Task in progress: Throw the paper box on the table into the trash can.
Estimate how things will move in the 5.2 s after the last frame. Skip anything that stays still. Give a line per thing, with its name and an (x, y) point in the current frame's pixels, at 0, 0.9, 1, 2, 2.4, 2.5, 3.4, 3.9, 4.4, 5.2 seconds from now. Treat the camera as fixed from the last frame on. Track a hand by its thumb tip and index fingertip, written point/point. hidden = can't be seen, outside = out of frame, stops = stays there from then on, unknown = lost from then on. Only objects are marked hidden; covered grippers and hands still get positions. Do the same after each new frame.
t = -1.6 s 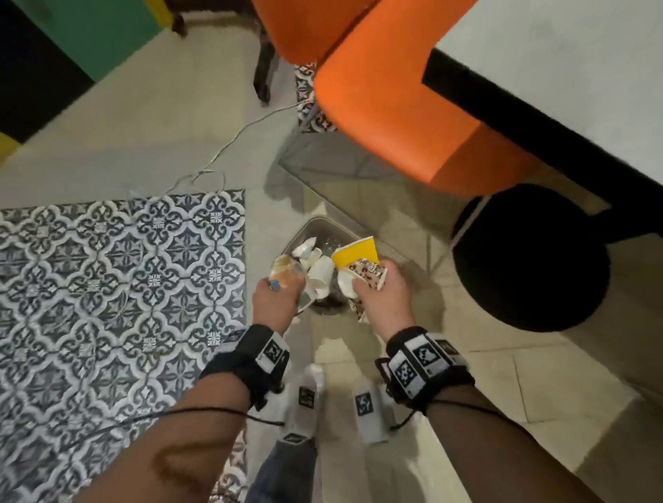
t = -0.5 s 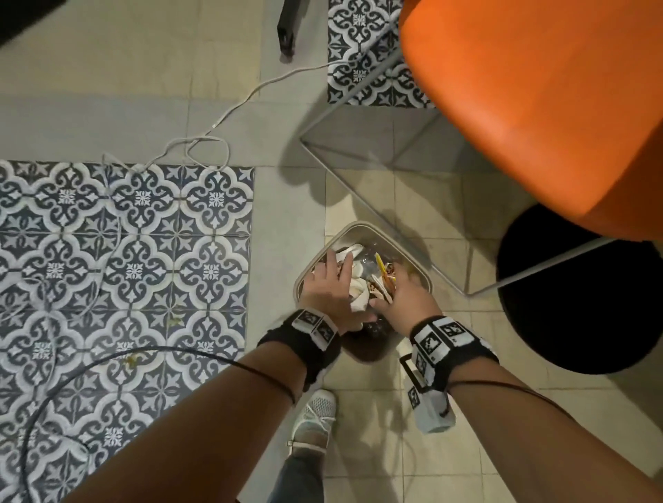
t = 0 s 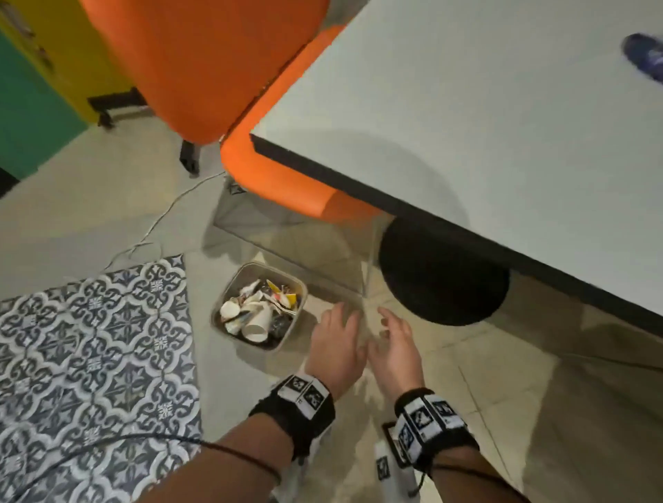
flattened leopard-print paper cup: hidden outside outside outside outside outside (511, 438) (219, 312) (240, 279) (258, 282)
crushed yellow, black and white paper cup: hidden outside outside outside outside outside (621, 475) (274, 302) (260, 282) (281, 297)
left hand: (361, 354)/(356, 326) outside outside outside outside outside (527, 446)/(513, 431) (231, 324)/(227, 317) (244, 299)/(244, 284) (271, 303)/(264, 273)
right hand: (367, 339)/(375, 306) outside outside outside outside outside (630, 496)/(648, 481) (279, 312)/(285, 301) (261, 291)/(269, 277) (287, 301)/(299, 271)

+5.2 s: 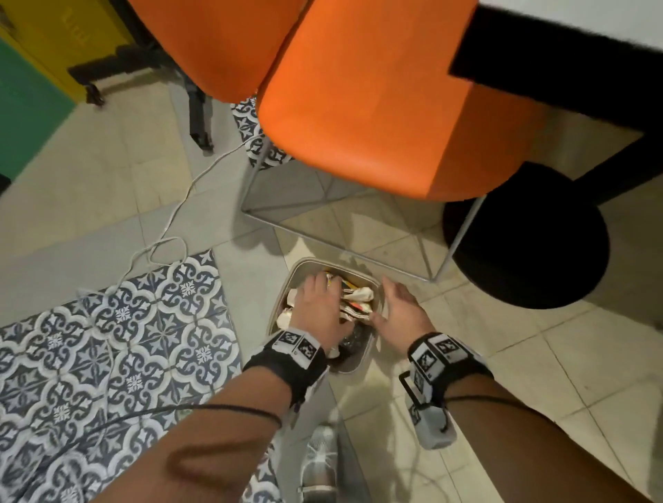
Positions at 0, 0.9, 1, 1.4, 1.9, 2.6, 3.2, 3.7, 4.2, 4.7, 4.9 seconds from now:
crumpled white and leopard-print paper: outside outside outside outside outside outside (496, 437) (273, 312) (302, 294) (307, 291) (306, 286)
flattened green fruit-print paper: outside outside outside outside outside outside outside (351, 311) (347, 299) stops
left hand: (354, 318)/(337, 277) outside outside outside outside outside (529, 461)/(551, 457) (288, 313)/(280, 303) (325, 320)/(312, 294) (334, 320)/(312, 282) (336, 313)/(312, 274)
right hand: (373, 312)/(381, 270) outside outside outside outside outside outside (337, 322)/(357, 311) (323, 341)/(327, 318) (335, 328)/(333, 308) (349, 331)/(344, 308)

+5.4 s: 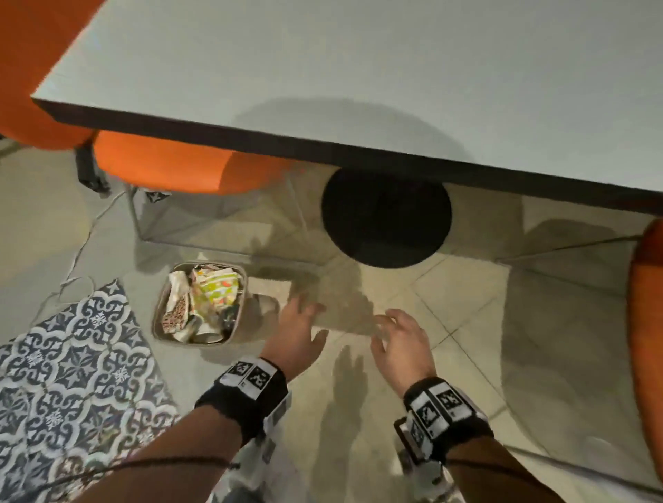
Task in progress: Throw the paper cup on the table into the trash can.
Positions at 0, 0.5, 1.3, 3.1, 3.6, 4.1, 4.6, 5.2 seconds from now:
squashed white paper cup: outside outside outside hidden hidden hidden hidden (200, 312)
left hand: (324, 329)/(320, 303) outside outside unknown
right hand: (372, 334)/(368, 313) outside outside unknown

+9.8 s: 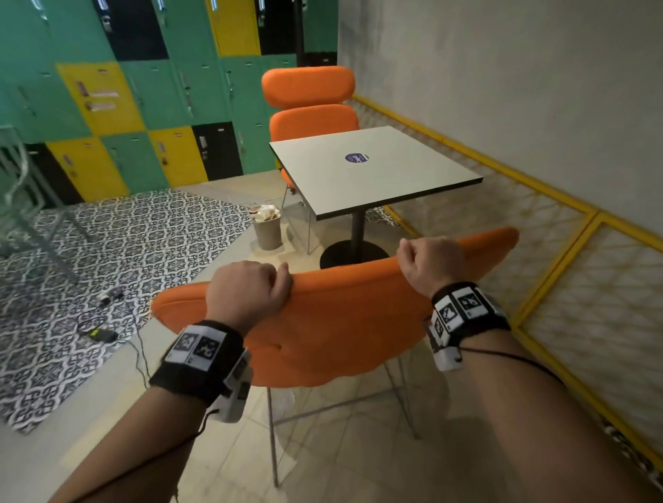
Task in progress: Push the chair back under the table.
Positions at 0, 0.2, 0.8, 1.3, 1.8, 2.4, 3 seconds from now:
orange padded chair: (337, 316) (342, 324) (362, 350) (396, 320) (433, 291) (449, 265) (439, 247)
left hand: (292, 266)/(267, 294) (283, 273)/(263, 300) (278, 275)/(256, 300) (347, 232)/(332, 254) (443, 204)/(436, 222) (493, 171)/(488, 189) (477, 156)/(475, 173)
right hand: (401, 238)/(411, 269) (408, 249)/(414, 282) (438, 286)/(438, 323) (485, 241)/(483, 269) (531, 194)/(515, 211) (548, 163)/(541, 181) (531, 147)/(527, 165)

